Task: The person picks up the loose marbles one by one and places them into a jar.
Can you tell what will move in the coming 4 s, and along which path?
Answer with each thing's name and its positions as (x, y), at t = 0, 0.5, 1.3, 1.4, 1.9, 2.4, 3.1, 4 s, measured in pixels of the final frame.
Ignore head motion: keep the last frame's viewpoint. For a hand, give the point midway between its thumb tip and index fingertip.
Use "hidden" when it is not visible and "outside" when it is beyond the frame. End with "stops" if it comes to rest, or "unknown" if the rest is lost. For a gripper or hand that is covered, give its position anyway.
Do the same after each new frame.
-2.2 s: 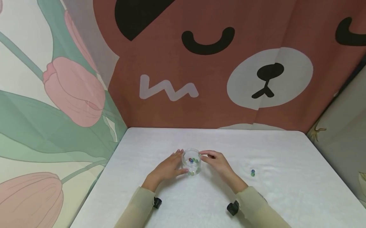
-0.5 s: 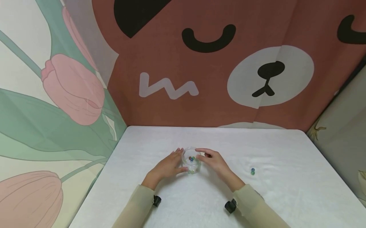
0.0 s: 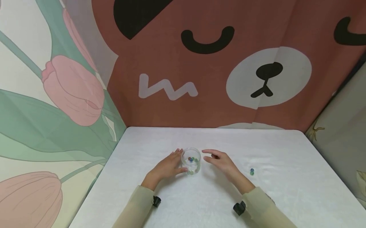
right hand: (205, 155) (213, 159) (229, 163) (231, 163) (243, 166) (253, 168) (254, 171) (253, 172)

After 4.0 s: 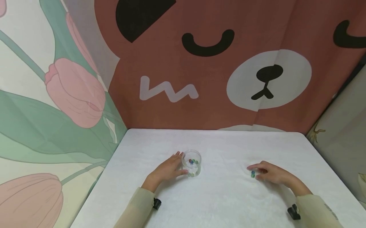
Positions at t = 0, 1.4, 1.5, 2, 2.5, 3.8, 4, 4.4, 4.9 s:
blue glass marble: (253, 172) (254, 172) (254, 171) (252, 169) (248, 167) (230, 159) (226, 158) (219, 158) (214, 158)
right hand: (254, 174) (255, 173) (255, 173) (254, 170) (249, 169) (232, 160) (227, 159) (220, 159) (214, 159)

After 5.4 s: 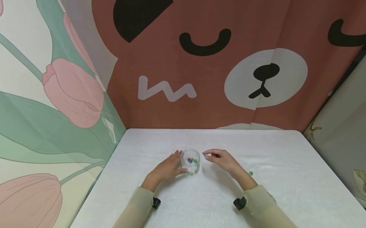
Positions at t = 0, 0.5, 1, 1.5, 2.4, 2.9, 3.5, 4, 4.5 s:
blue glass marble: (206, 155) (200, 155) (196, 156) (194, 156) hidden hidden hidden hidden hidden
right hand: (206, 156) (200, 156) (197, 157) (195, 157) (196, 157) (203, 157) (209, 158) (217, 159) (226, 162)

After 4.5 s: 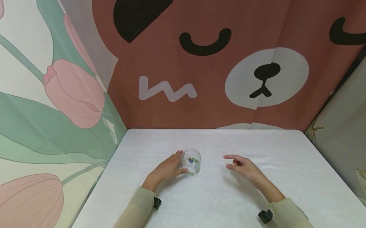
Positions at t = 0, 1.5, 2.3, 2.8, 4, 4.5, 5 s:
right hand: (227, 162) (250, 168) (252, 174) stops

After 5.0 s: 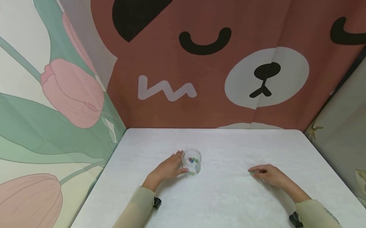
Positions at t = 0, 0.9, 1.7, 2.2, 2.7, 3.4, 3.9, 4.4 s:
green glass marble: (252, 172) (251, 171) (239, 166) (230, 162) (222, 159) (212, 155) (205, 153) (198, 154)
right hand: (252, 173) (251, 172) (239, 166) (230, 162) (222, 159) (213, 155) (205, 154) (199, 155)

